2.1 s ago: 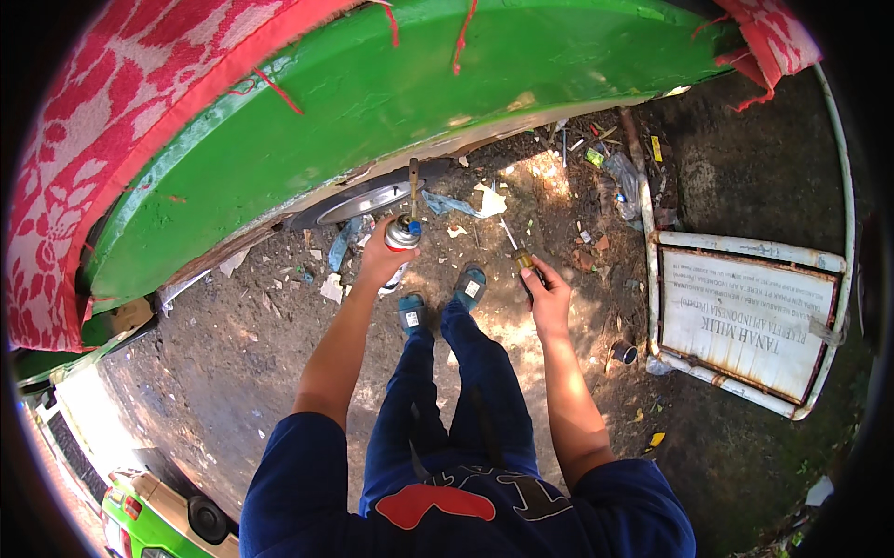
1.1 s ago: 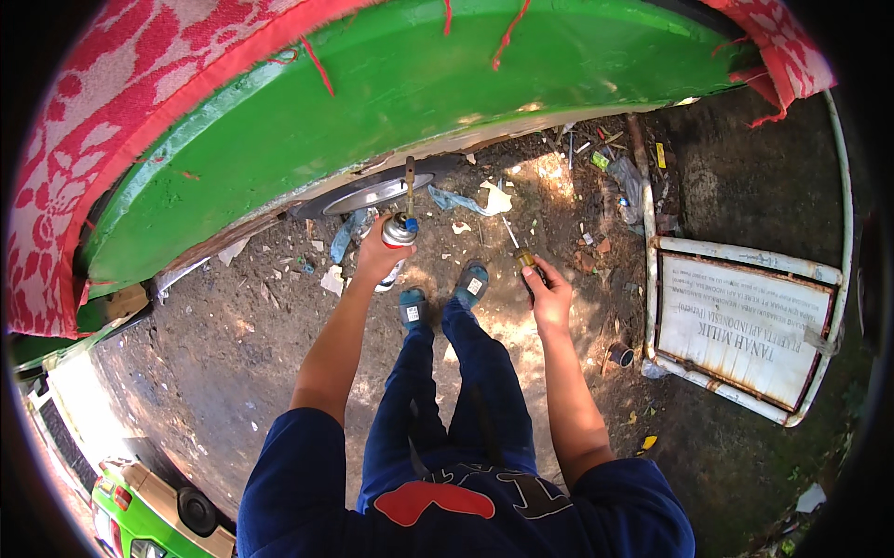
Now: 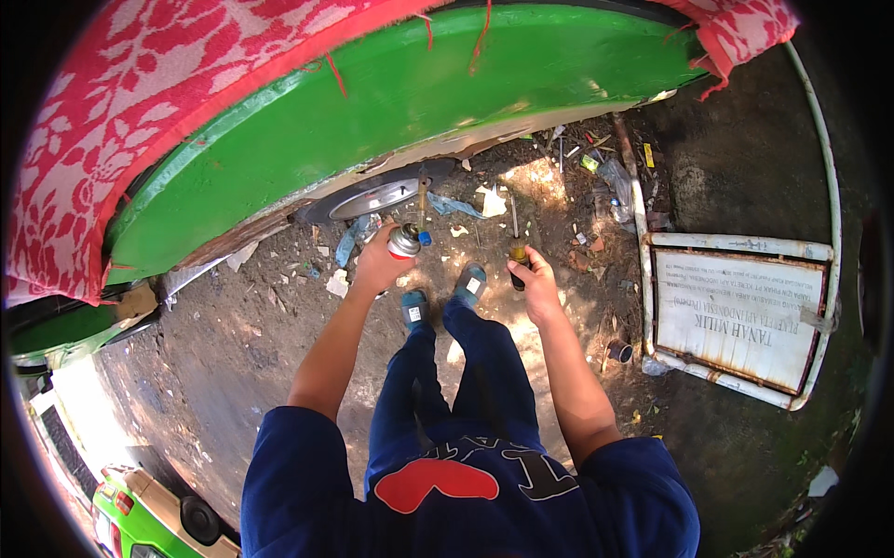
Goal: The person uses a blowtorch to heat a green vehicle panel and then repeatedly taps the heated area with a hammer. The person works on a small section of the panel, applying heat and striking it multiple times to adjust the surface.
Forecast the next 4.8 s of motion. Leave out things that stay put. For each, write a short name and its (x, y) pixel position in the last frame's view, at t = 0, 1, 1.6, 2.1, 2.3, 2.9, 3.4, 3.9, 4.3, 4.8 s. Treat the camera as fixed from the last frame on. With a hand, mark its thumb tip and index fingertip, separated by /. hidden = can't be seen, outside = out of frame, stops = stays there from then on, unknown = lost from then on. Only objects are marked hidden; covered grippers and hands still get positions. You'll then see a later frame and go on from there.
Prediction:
gas canister blowtorch: (405, 241) (477, 338) (406, 360) (271, 381) (230, 388) (168, 387) (135, 348) (121, 307) (130, 285) (136, 272)
yellow and black screwdriver: (517, 252) (609, 509) (497, 523) (328, 501) (246, 492) (116, 388) (81, 328) (79, 303) (102, 279) (124, 255)
left hand: (417, 262)/(395, 225) (485, 367)/(462, 318) (421, 385)/(382, 356) (290, 402)/(249, 383) (246, 409)/(209, 393) (174, 393)/(154, 392) (136, 349)/(124, 349) (123, 314)/(113, 304) (130, 290)/(121, 280) (140, 274)/(129, 265)
right hand: (509, 263)/(512, 251) (523, 356)/(531, 348) (444, 380)/(455, 368) (368, 374)/(377, 361) (302, 383)/(307, 370) (176, 342)/(173, 329) (133, 305)/(135, 290) (128, 296)/(135, 276) (144, 286)/(153, 266) (163, 260)/(168, 244)

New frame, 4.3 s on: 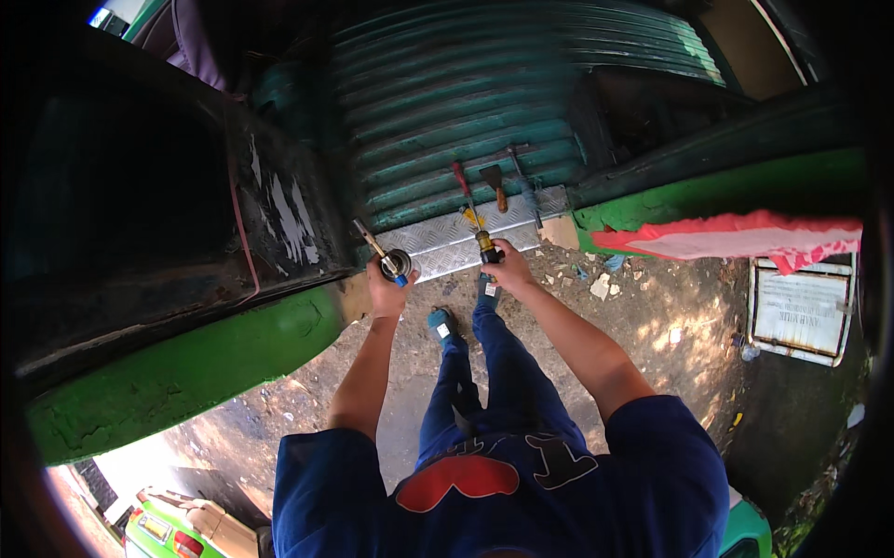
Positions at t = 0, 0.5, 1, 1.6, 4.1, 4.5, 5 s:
gas canister blowtorch: (395, 264) (394, 240) stops
yellow and black screwdriver: (483, 240) (448, 217) (439, 207) stops
red-handled screwdriver: (461, 179) (461, 179) (461, 179) (461, 179) (466, 245) (501, 322) (664, 346)
hammer with grey-blue grip: (525, 184) (525, 184) (525, 184) (525, 184) (570, 260) (645, 375) (702, 421)
left hand: (412, 271)/(380, 253) (415, 249)/(384, 232) (414, 255)/(382, 234) (416, 261)/(381, 238) (480, 249)/(475, 242) (506, 315)/(512, 304) (655, 341)/(664, 333)
right hand: (481, 266)/(489, 240) (450, 236)/(459, 215) (442, 229)/(453, 207) (446, 223)/(458, 205) (575, 294)/(580, 288) (630, 391)/(635, 381) (681, 431)/(685, 424)

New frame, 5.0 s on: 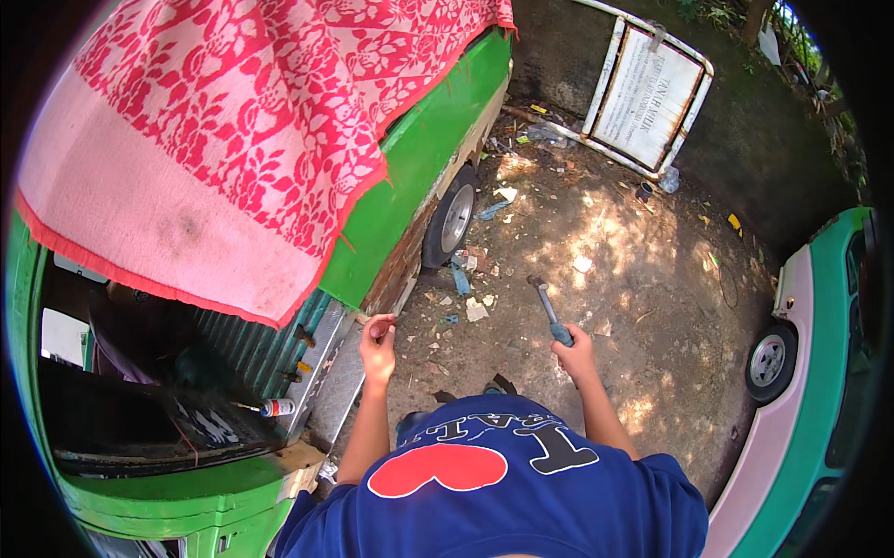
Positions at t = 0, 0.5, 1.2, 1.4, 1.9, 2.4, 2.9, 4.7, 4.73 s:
red-handled screwdriver: (379, 329) (434, 257) (472, 174) (478, 166) (486, 159) (473, 158) (472, 151) (479, 162) (480, 161)
hammer with grey-blue grip: (552, 315) (581, 276) (570, 163) (561, 148) (546, 124) (548, 129) (507, 122) (532, 131) (533, 131)
left hand: (392, 330)/(387, 319) (445, 258)/(443, 248) (475, 179)/(473, 168) (481, 170)/(478, 161) (489, 166)/(483, 156) (473, 161)/(471, 156) (470, 157)/(465, 153) (481, 169)/(476, 160) (481, 167)/(477, 159)
right hand: (549, 344)/(553, 334) (578, 302)/(579, 297) (575, 185)/(574, 185) (569, 167)/(567, 168) (558, 139)/(555, 140) (561, 143)/(558, 143) (513, 134)/(508, 135) (538, 139)/(534, 143) (539, 139)/(534, 143)

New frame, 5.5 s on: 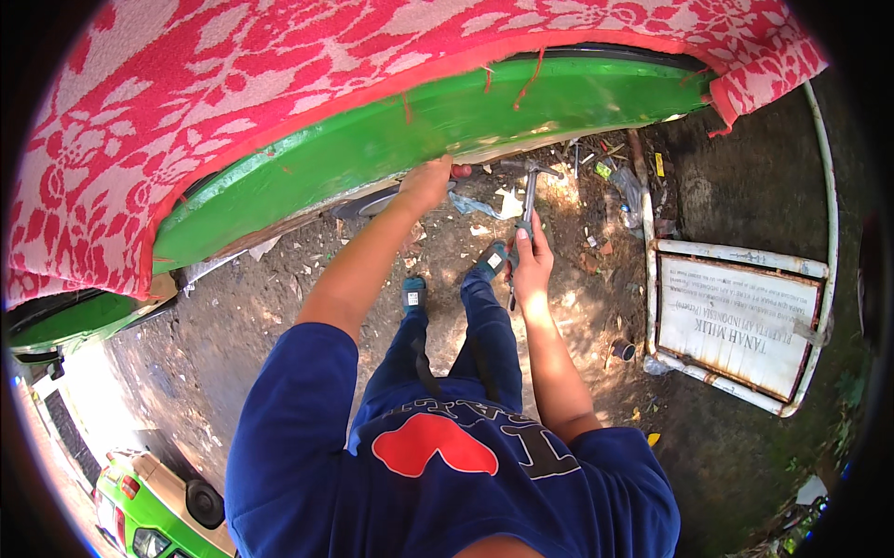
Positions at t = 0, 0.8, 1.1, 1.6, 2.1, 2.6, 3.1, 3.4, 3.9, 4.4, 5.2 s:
red-handled screwdriver: (458, 172) (442, 185) (437, 180) (415, 214) (415, 210) (459, 179) (449, 173) (438, 180) (412, 208) (452, 185) (447, 178)
hammer with grey-blue grip: (528, 213) (497, 210) (510, 216) (466, 233) (497, 244) (523, 208) (508, 211) (506, 217) (475, 239) (512, 227) (508, 233)
left hand: (438, 177)/(445, 167) (429, 190)/(433, 180) (424, 183)/(429, 171) (414, 218)/(413, 203) (409, 212)/(413, 200) (439, 186)/(442, 176) (435, 178)/(435, 170) (429, 182)/(428, 172) (413, 207)/(411, 194) (437, 193)/(440, 180) (436, 182)/(439, 173)
right hand: (512, 234)/(519, 214) (497, 227)/(500, 207) (493, 236)/(500, 216) (462, 252)/(469, 229) (491, 264)/(498, 241) (515, 225)/(519, 207) (506, 225)/(507, 210) (495, 230)/(497, 214) (475, 256)/(476, 238) (509, 245)/(513, 227) (503, 249)/(518, 227)

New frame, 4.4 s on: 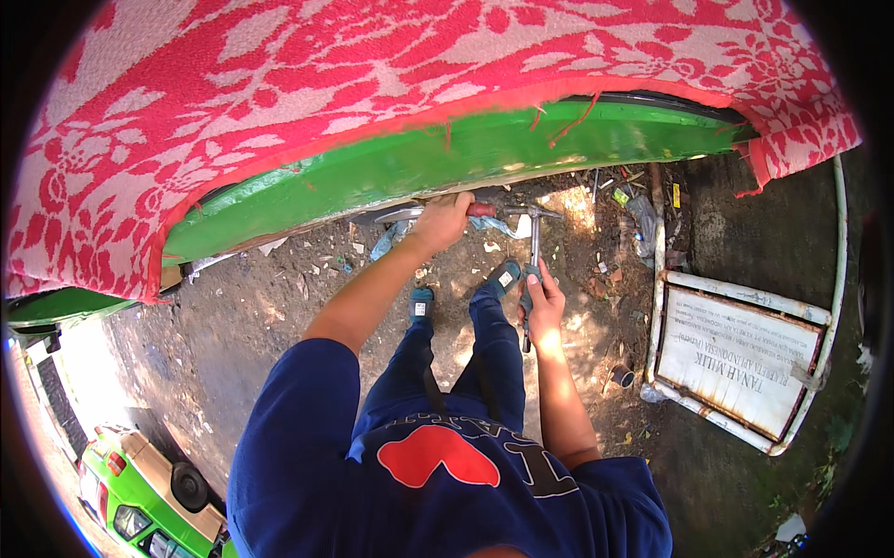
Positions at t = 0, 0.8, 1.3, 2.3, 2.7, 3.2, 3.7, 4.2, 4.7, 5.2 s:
red-handled screwdriver: (478, 209) (473, 200) (471, 202) (461, 193) (457, 193) (457, 198) (431, 232) (435, 197) (387, 225) (381, 227)
hammer with grey-blue grip: (535, 259) (530, 265) (508, 246) (506, 238) (526, 237) (536, 237) (541, 279) (544, 285) (534, 287) (525, 290)
left hand: (462, 215)/(466, 202) (462, 204)/(465, 194) (457, 204)/(460, 195) (453, 198)/(451, 186) (455, 196)/(454, 186) (449, 202)/(450, 189) (433, 235)/(431, 223) (432, 198)/(428, 191) (403, 222)/(400, 214) (395, 222)/(394, 216)
right hand: (530, 278)/(535, 259) (524, 281)/(540, 259) (505, 261)/(517, 239) (509, 257)/(520, 233) (508, 257)/(520, 235) (510, 255)/(521, 231) (532, 297)/(543, 273) (539, 303)/(549, 279) (527, 305)/(538, 279) (518, 308)/(531, 281)

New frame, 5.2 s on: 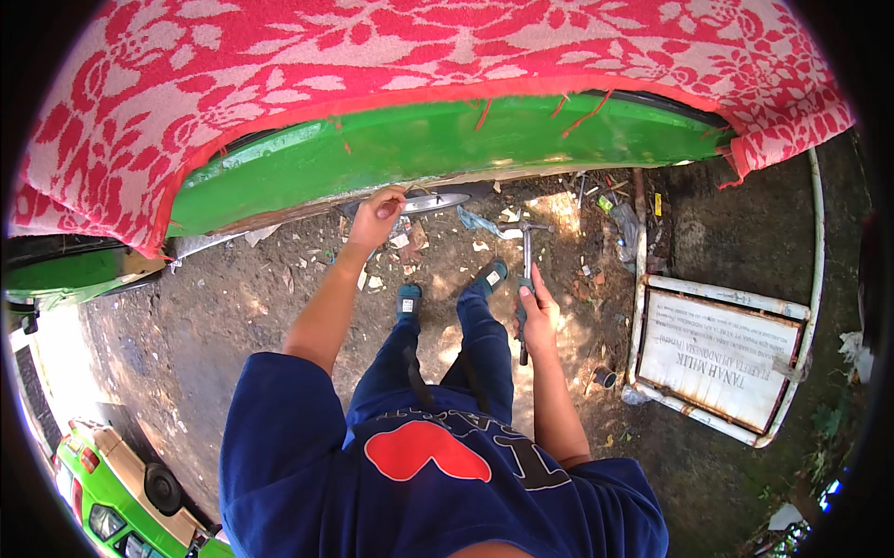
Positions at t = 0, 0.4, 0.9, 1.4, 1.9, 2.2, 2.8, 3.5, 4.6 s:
red-handled screwdriver: (387, 208) (383, 201) (387, 196) (391, 195) (393, 184) (406, 189) (409, 188) (411, 190) (389, 187)
hammer with grey-blue grip: (527, 272) (529, 273) (538, 268) (564, 222) (590, 203) (567, 226) (446, 217) (437, 225) (483, 241)
left hand: (401, 204)/(400, 199) (396, 204)/(397, 201) (399, 202)/(400, 199) (403, 200)/(404, 195) (403, 190)/(406, 185) (414, 190)/(416, 187) (415, 192)/(417, 187) (414, 193)/(417, 185) (404, 191)/(403, 186)
right hand: (521, 289)/(532, 264) (523, 292)/(534, 266) (532, 285)/(542, 262) (565, 242)/(568, 216) (586, 222)/(592, 193) (560, 242)/(571, 214) (450, 245)/(454, 210) (439, 256)/(435, 223) (481, 267)/(490, 239)

